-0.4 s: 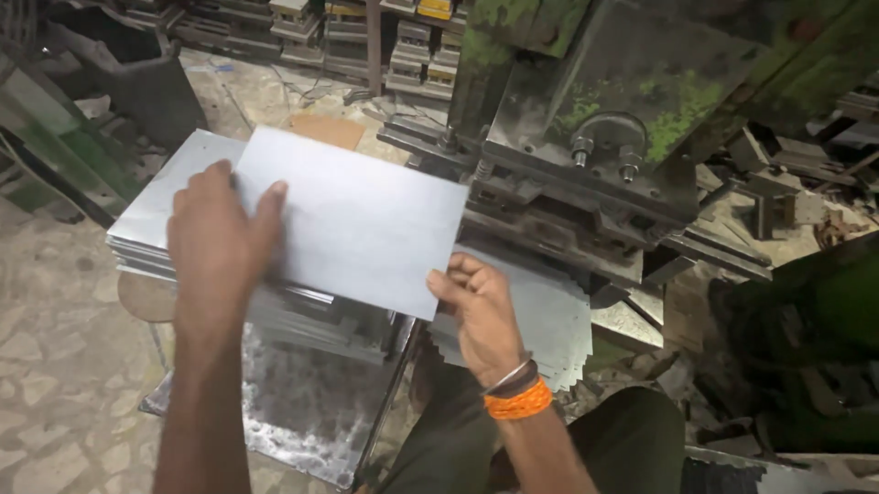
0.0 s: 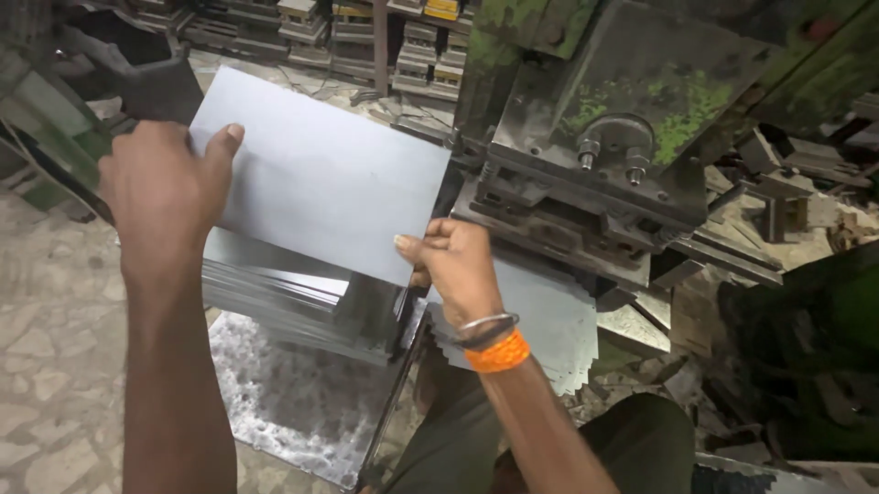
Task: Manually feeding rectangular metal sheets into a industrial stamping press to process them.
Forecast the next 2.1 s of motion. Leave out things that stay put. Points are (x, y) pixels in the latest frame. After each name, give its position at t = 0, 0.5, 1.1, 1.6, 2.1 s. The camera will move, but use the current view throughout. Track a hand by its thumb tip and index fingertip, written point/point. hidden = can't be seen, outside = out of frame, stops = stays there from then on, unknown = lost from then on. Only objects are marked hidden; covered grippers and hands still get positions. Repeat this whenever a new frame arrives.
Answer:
rectangular grey metal sheet: (319, 174) (317, 221) (342, 247) (562, 348) (541, 316)
left hand: (228, 136)/(191, 175) (242, 161)/(172, 136) (417, 235)/(367, 210) (523, 333)/(507, 330) (499, 284)/(481, 258)
right hand: (402, 241)/(415, 240) (393, 245)/(399, 265) (429, 253)/(424, 247) (645, 369)/(651, 351) (642, 318)/(642, 309)

